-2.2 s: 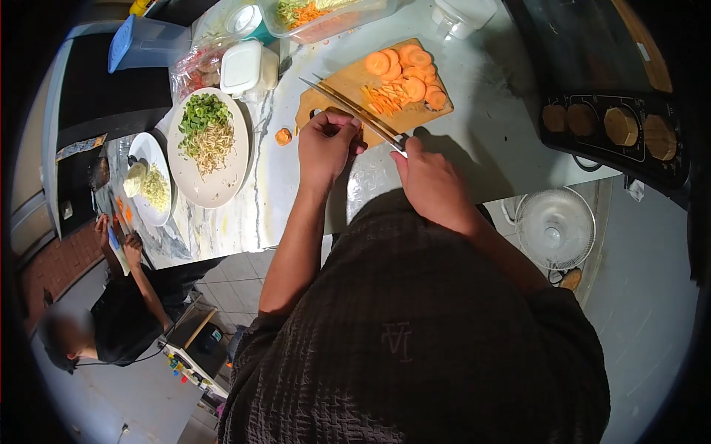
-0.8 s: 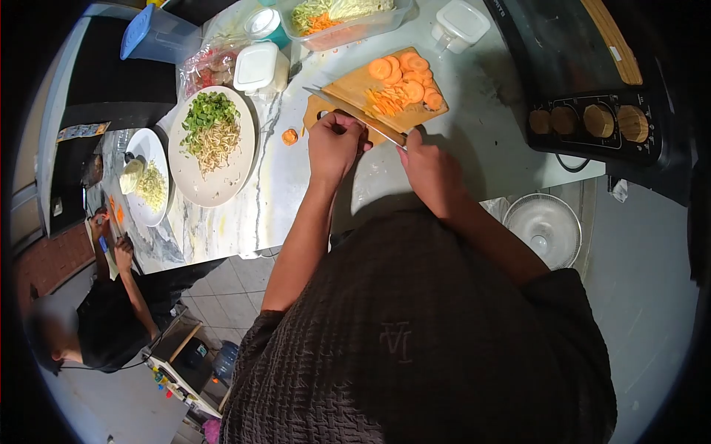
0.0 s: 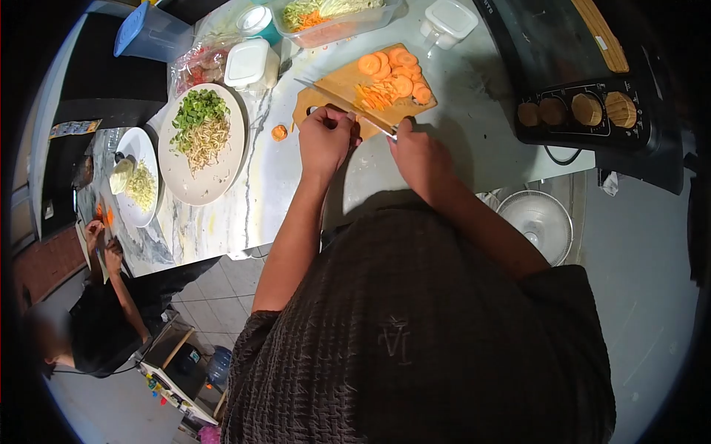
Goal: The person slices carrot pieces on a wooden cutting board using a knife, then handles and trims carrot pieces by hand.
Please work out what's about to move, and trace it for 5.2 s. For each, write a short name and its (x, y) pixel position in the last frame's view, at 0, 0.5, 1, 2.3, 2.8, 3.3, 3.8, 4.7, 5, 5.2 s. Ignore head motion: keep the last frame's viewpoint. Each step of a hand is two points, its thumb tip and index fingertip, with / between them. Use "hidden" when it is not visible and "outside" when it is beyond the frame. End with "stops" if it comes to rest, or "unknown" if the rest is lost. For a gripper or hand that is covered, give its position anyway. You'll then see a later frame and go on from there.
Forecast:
kitchen knife with black handle: (366, 117) (377, 112) (373, 109) (382, 125) (384, 126) (395, 112) (445, 81) (436, 70) stops
left hand: (351, 114)/(346, 122) (351, 113)/(346, 122) (337, 121)/(331, 124) (349, 118)/(345, 111) (350, 117)/(348, 110) (326, 128)/(321, 124) (336, 137)/(326, 131) (377, 102)/(387, 75) stops
right hand: (391, 141)/(409, 138) (400, 140)/(418, 140) (400, 134)/(419, 127) (402, 144)/(418, 131) (404, 148)/(420, 135) (421, 142)/(438, 131) (472, 116)/(484, 108) (446, 112)/(449, 91) (444, 112)/(441, 97) (448, 114)/(447, 103)

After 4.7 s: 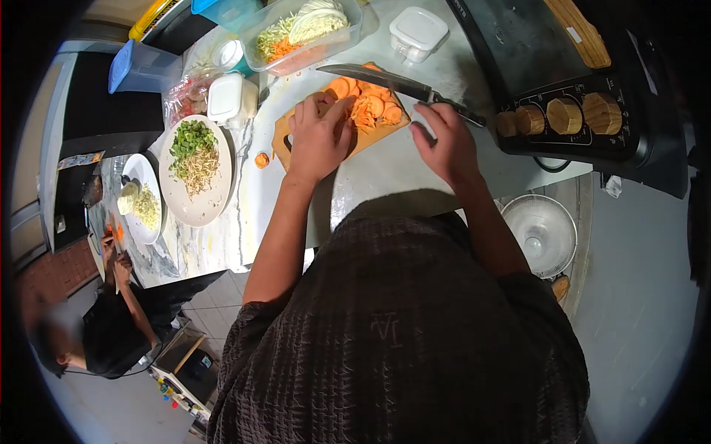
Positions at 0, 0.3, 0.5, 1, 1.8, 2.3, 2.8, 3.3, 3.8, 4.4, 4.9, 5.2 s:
bunch of thin carrot strips: (363, 113) (363, 113) (363, 113) (363, 113) (363, 113) (354, 115) (351, 115) (351, 115) (346, 111) (276, 47) stops
left hand: (345, 127)/(352, 100) (342, 132)/(354, 106) (341, 130)/(351, 104) (339, 124)/(344, 103) (349, 122)/(356, 106) (334, 129)/(338, 106) (341, 129)/(342, 109) (345, 129)/(345, 118) (339, 120)/(338, 114) (268, 57)/(264, 53) (259, 51)/(262, 48) (260, 54)/(258, 56)
right hand: (416, 130)/(418, 108) (417, 130)/(413, 114) (420, 132)/(418, 120) (419, 125)/(426, 123) (407, 116)/(412, 115) (367, 122)/(372, 110) (359, 126)/(362, 110) (361, 125)/(362, 111) (354, 112)/(354, 105) (282, 46)/(281, 38) (278, 38)/(281, 33) (284, 33)/(282, 27)

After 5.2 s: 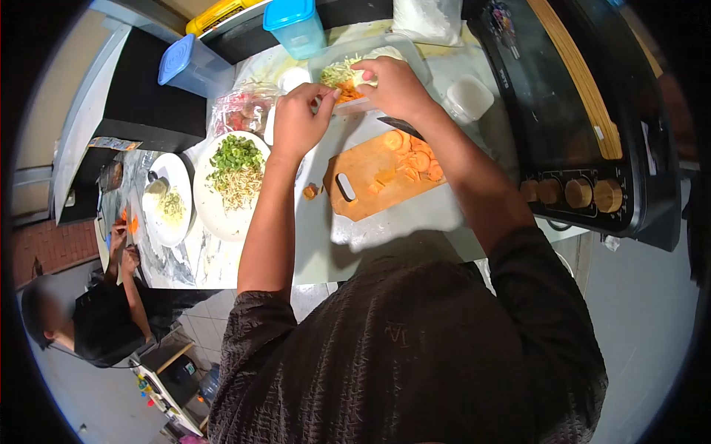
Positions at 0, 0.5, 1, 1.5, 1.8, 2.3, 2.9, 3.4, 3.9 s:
left hand: (337, 95)/(332, 95) (381, 164)/(378, 152) (390, 178)/(388, 161) (400, 178)/(396, 159) (401, 178)/(398, 163) (399, 180)/(402, 164) (392, 182)/(395, 165) (392, 174)/(390, 167) (395, 178)/(392, 171)
right hand: (359, 79)/(357, 72) (406, 129)/(405, 121) (411, 178)/(407, 155) (421, 172)/(419, 152) (422, 175)/(418, 155) (425, 160)/(424, 146) (423, 186)/(431, 177) (425, 188)/(429, 183) (428, 190)/(431, 188)

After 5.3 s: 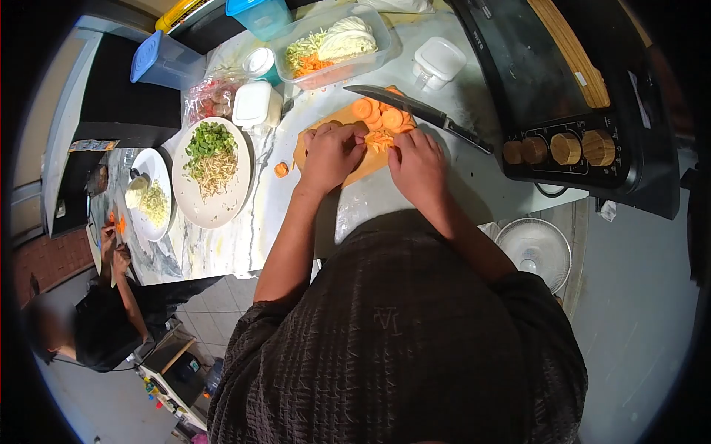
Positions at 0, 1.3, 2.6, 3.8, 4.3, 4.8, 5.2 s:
small bunch of thin carrot strips: (379, 141) (376, 139) (298, 55) (311, 63) stops
left hand: (362, 147)/(362, 137) (370, 148)/(368, 137) (295, 62)/(290, 57) (369, 148)/(364, 144) (353, 149)/(356, 143) (344, 144)/(348, 139) (334, 138)/(334, 134)
right hand: (395, 149)/(399, 143) (381, 147)/(381, 136) (307, 57)/(309, 51) (387, 148)/(398, 141) (378, 145)/(384, 138) (374, 140)/(383, 138) (379, 102)/(386, 100)

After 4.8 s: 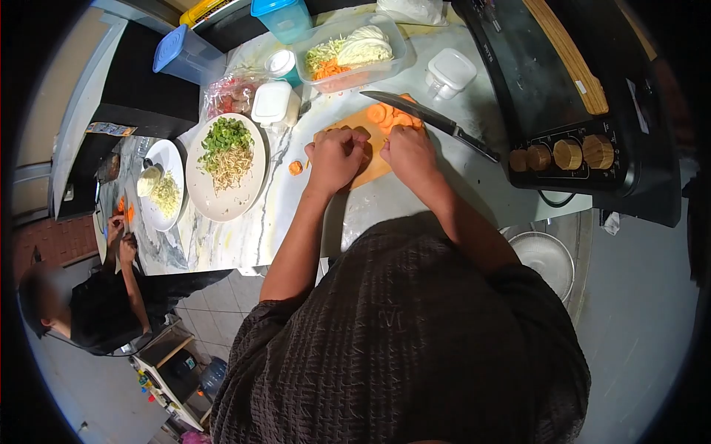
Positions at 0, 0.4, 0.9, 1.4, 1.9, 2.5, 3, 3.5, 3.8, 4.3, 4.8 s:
left hand: (358, 146)/(362, 142) (349, 139)/(349, 136) (332, 140)/(331, 135) (343, 139)/(343, 133) (376, 144)/(377, 141) (377, 145)/(372, 140) (321, 81)/(317, 79) (307, 69)/(304, 67) (310, 94)/(306, 87) (359, 167)/(348, 156) (361, 164)/(353, 155)
right hand: (387, 144)/(395, 142) (393, 108)/(400, 106) (325, 55)/(333, 52) (354, 55)/(350, 50) (411, 135)/(413, 131) (411, 146)/(414, 146) (415, 148)/(417, 149) (405, 117)/(410, 118) (350, 59)/(354, 53) (391, 96)/(396, 88) (458, 143)/(464, 130)

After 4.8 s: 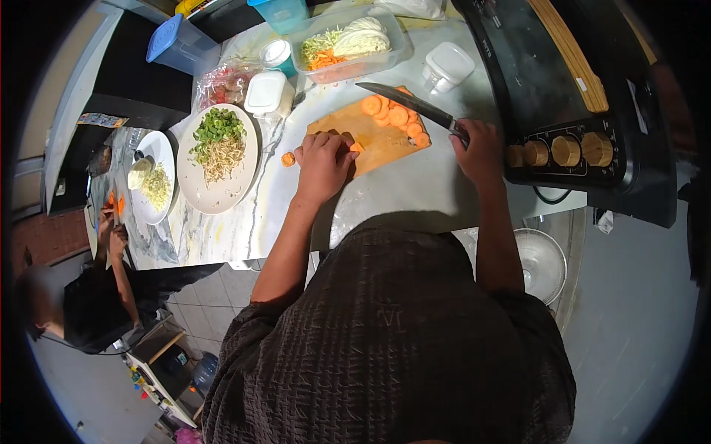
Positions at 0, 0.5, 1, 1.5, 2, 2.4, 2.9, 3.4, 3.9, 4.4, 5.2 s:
kitchen knife with black handle: (428, 111) (403, 131) (383, 146) (380, 147) (379, 147) (380, 147) (379, 145) (377, 146) (372, 145) (374, 144) (377, 151)
left hand: (355, 156)/(348, 146) (355, 152)/(344, 145) (355, 150)/(349, 142) (353, 148)/(338, 149) (355, 145)/(338, 150) (358, 144)/(356, 161) stops
right hand: (454, 137)/(461, 124) (424, 167)/(427, 160) (400, 169)/(412, 178) (395, 167)/(407, 180) (395, 170)/(405, 180) (394, 170)/(403, 178) (395, 170)/(405, 180) (392, 170)/(403, 180) (388, 172)/(400, 181) stops

